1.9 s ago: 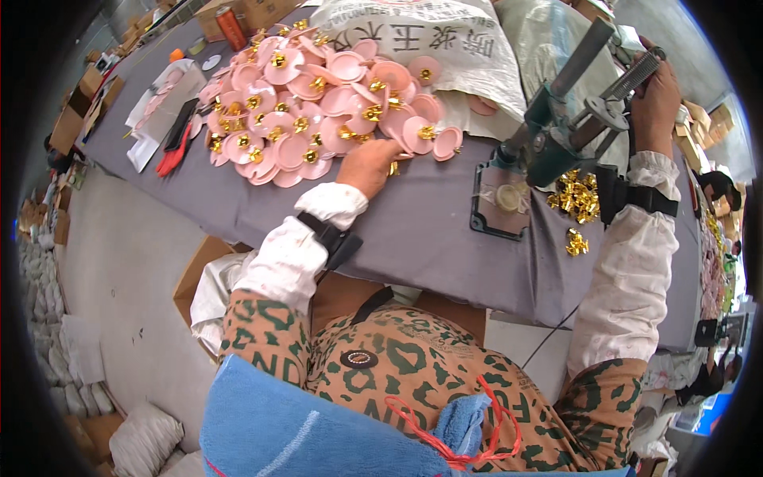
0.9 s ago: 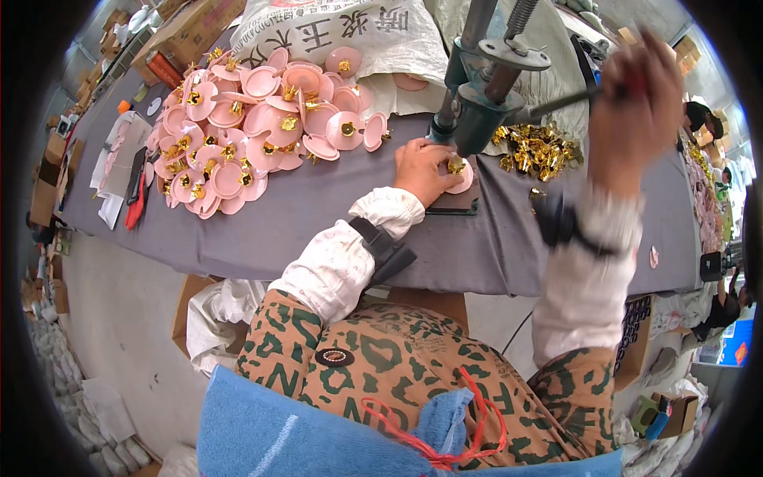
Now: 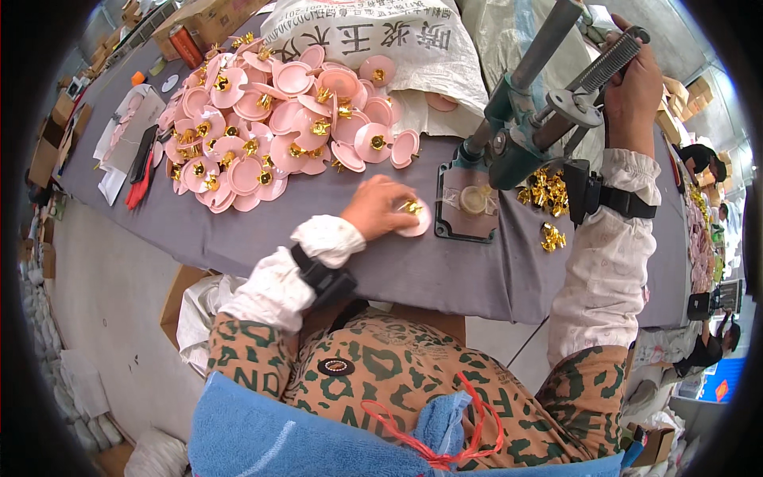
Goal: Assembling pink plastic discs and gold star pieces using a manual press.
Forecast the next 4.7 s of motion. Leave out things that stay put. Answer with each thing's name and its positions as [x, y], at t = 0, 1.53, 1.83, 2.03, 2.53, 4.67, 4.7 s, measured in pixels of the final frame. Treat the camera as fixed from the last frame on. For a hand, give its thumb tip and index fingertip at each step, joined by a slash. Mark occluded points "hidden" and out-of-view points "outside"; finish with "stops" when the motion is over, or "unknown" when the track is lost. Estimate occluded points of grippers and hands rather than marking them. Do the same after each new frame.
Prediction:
metal press lever with red knob: [594, 110] [606, 163] [597, 112] [595, 115] [596, 100] [596, 121] [597, 122]
pink disc with gold star: [412, 217] hidden [398, 230] [398, 230] [386, 236] hidden hidden
pink disc with gold star: [405, 148] [474, 203] [457, 185] [396, 213] [394, 218] hidden hidden
pink disc with gold star: hidden hidden hidden hidden hidden [405, 209] [428, 212]
left hand: [422, 218]/[423, 193] [477, 207]/[473, 176] [464, 191]/[463, 158] [405, 214]/[406, 195] [382, 220]/[384, 206] [400, 219]/[400, 199] [418, 218]/[417, 198]
right hand: [648, 42]/[626, 23] [679, 151]/[664, 120] [650, 48]/[639, 35] [641, 38]/[623, 19] [629, 31]/[616, 17] [642, 38]/[631, 28] [642, 39]/[631, 29]

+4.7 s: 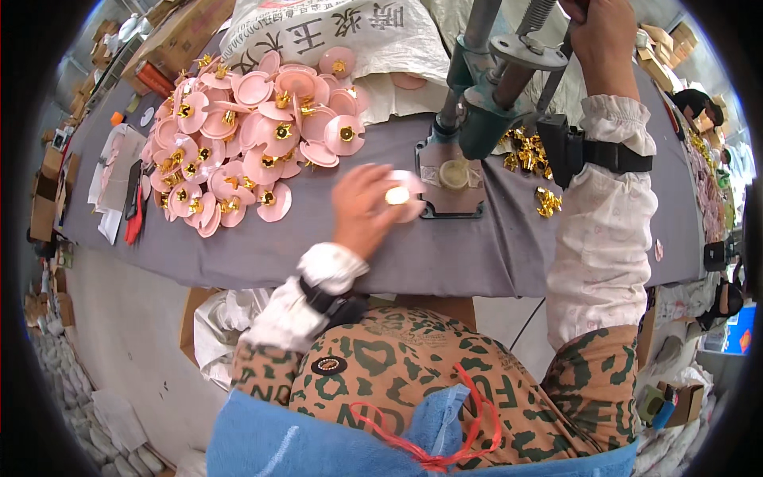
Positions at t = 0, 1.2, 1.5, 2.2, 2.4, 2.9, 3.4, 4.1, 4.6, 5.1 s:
metal press lever with red knob: [558, 66] [561, 49] [570, 54] [570, 124] [542, 187] [565, 52] [562, 48] [564, 44] [563, 59] [568, 99]
pink disc with gold star: [402, 196] [442, 180] [399, 205] hidden hidden hidden [388, 232] hidden hidden hidden
pink disc with gold star: [345, 135] [345, 135] [344, 131] [451, 173] [458, 174] [456, 170] [397, 213] hidden hidden hidden
pink disc with gold star: [273, 202] [273, 202] [273, 202] [273, 202] [273, 202] [273, 202] [273, 202] [274, 205] [405, 202] [449, 175]
left hand: [393, 204]/[388, 184] [443, 187]/[437, 166] [384, 154]/[377, 134] [451, 178]/[436, 132] [461, 180]/[447, 132] [454, 169]/[440, 133] [390, 219]/[387, 205] [280, 222]/[270, 203] [406, 200]/[390, 174] [458, 173]/[445, 136]
right hand: outside outside outside [647, 119]/[629, 90] [542, 266]/[532, 262] outside outside outside outside [644, 68]/[633, 40]

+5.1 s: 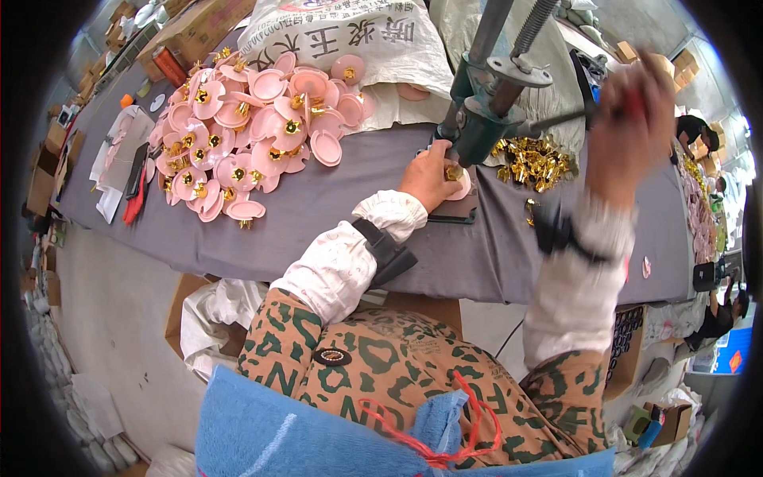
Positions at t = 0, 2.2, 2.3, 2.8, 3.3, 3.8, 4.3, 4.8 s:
metal press lever with red knob: [572, 117] [570, 174] [552, 189] [582, 77] [575, 77] [597, 75] [573, 83] [570, 133]
pink disc with gold star: [454, 182] [345, 213] [345, 213] [345, 213] [322, 245] hidden hidden hidden
pink disc with gold star: [325, 148] [459, 182] [464, 185] [455, 182] [340, 224] hidden hidden hidden
pink disc with gold star: [244, 211] [244, 211] [244, 211] [244, 211] [244, 211] [248, 207] [430, 181] [454, 183]
left hand: [462, 183]/[453, 146] [464, 185]/[452, 148] [463, 186]/[452, 145] [457, 185]/[439, 144] [339, 230]/[335, 216] [239, 253]/[244, 230] [432, 196]/[429, 177] [461, 188]/[453, 167]
right hand: [644, 92]/[636, 66] [639, 191]/[623, 168] [567, 278]/[551, 274] outside [588, 12]/[580, 2] [609, 25]/[603, 10] outside [655, 141]/[643, 112]

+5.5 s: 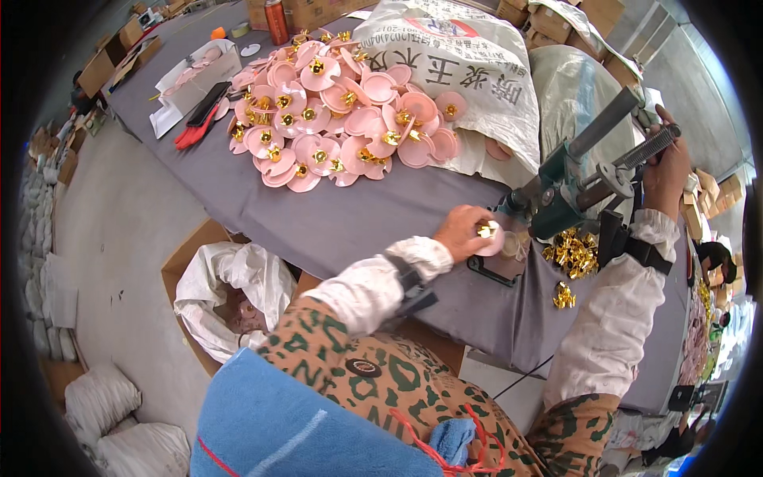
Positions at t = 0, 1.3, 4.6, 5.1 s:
metal press lever with red knob: [632, 185] [637, 177] [591, 271] [630, 183]
pink disc with gold star: hidden [364, 181] [518, 249] [456, 231]
left hand: [485, 243]/[485, 223] [513, 247]/[527, 210] [512, 248]/[523, 208] [460, 236]/[463, 199]
right hand: [669, 121]/[656, 104] [667, 119]/[663, 123] [576, 344]/[568, 335] [655, 136]/[656, 104]

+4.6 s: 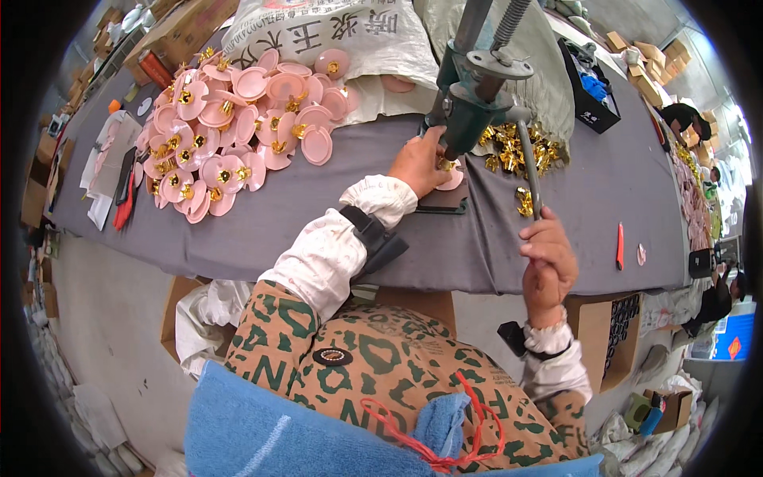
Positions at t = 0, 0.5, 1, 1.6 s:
metal press lever with red knob: [531, 169] [544, 60] [560, 73] [553, 76]
pink disc with gold star: [448, 175] [370, 186] [351, 200] [351, 200]
pink disc with gold star: [316, 145] [316, 145] [371, 137] [452, 173]
left hand: [446, 176]/[441, 132] [384, 188]/[373, 150] [373, 148]/[375, 124] [445, 176]/[439, 155]
right hand: [546, 256]/[533, 249] [554, 2]/outside [588, 6]/[591, 10] outside

